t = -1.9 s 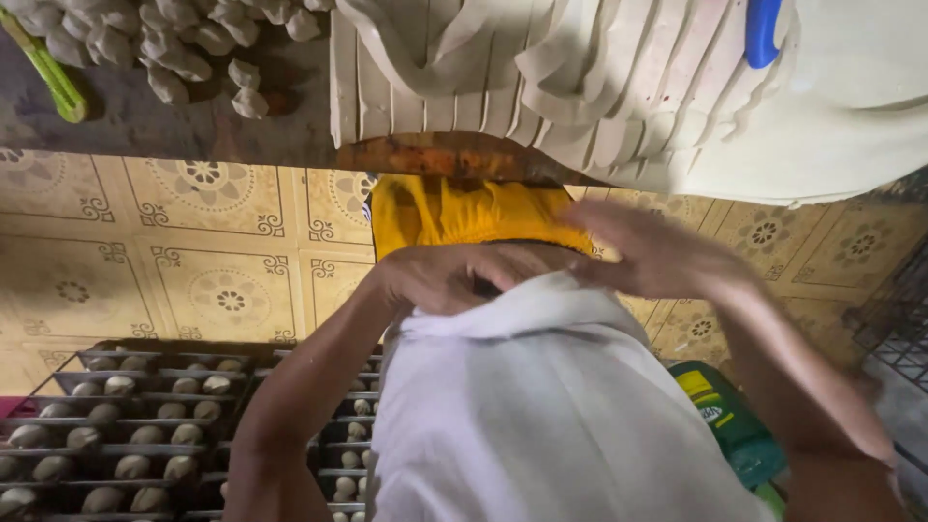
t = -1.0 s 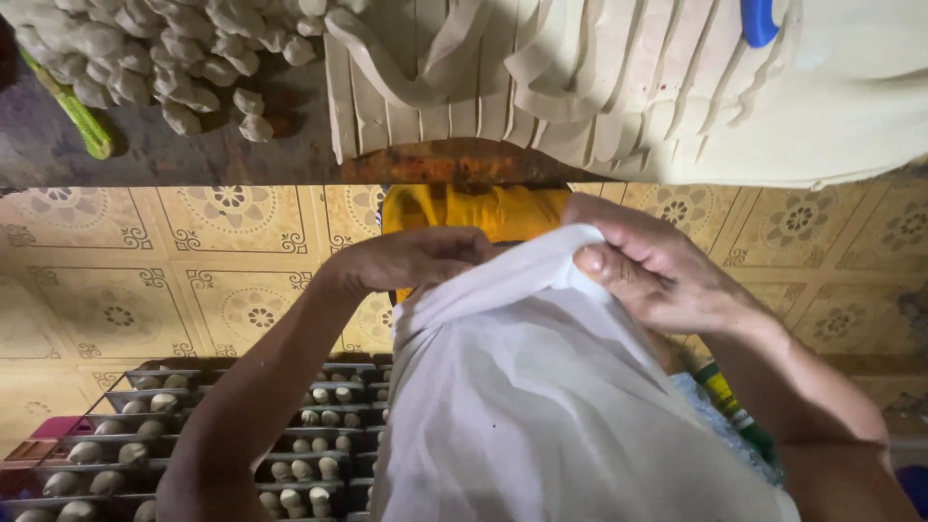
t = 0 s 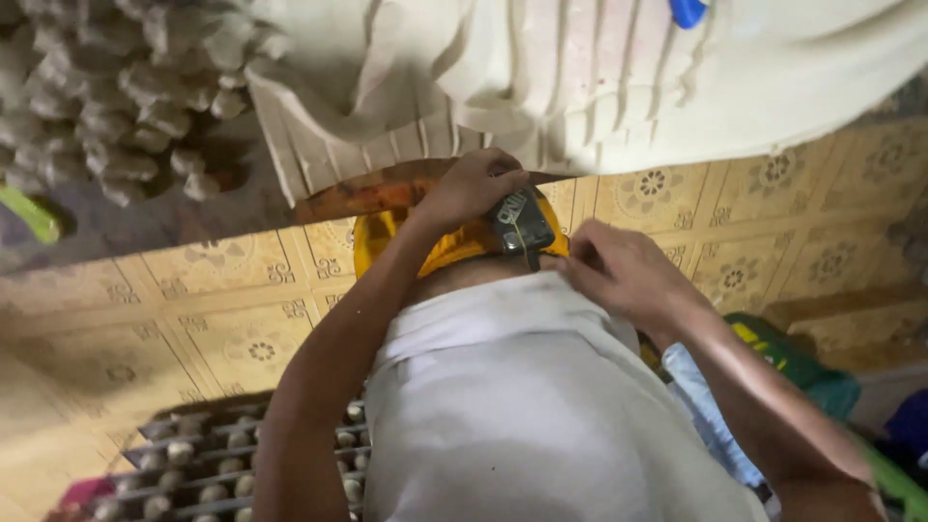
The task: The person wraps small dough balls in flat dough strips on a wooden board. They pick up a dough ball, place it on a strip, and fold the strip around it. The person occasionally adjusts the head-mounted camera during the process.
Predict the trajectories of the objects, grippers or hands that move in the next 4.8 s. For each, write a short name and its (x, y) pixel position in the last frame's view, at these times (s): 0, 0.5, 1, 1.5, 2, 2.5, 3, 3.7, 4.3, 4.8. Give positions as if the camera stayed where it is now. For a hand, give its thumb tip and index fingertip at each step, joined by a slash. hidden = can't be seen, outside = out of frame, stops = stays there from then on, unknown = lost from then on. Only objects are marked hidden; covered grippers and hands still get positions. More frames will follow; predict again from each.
black phone-like device with white lettering and yellow band: (519, 218) (524, 190) (522, 204) (520, 196) (525, 205) (528, 210) hidden hidden (518, 191) (479, 171)
left hand: (532, 177)/(522, 165) (555, 172)/(547, 147) (545, 173)/(539, 154) (543, 167)/(536, 148) (550, 175)/(544, 154) (545, 173)/(543, 165) (566, 192)/(562, 194) (568, 228)/(564, 218) (516, 168)/(517, 144) (491, 141)/(477, 106)
right hand: (562, 273)/(575, 264) (527, 258)/(520, 260) (525, 265)/(522, 270) (529, 270)/(528, 281) (532, 267)/(530, 277) (605, 290)/(583, 304) (571, 196)/(563, 188) (544, 189)/(533, 181) (610, 274)/(633, 311) (502, 240)/(507, 257)

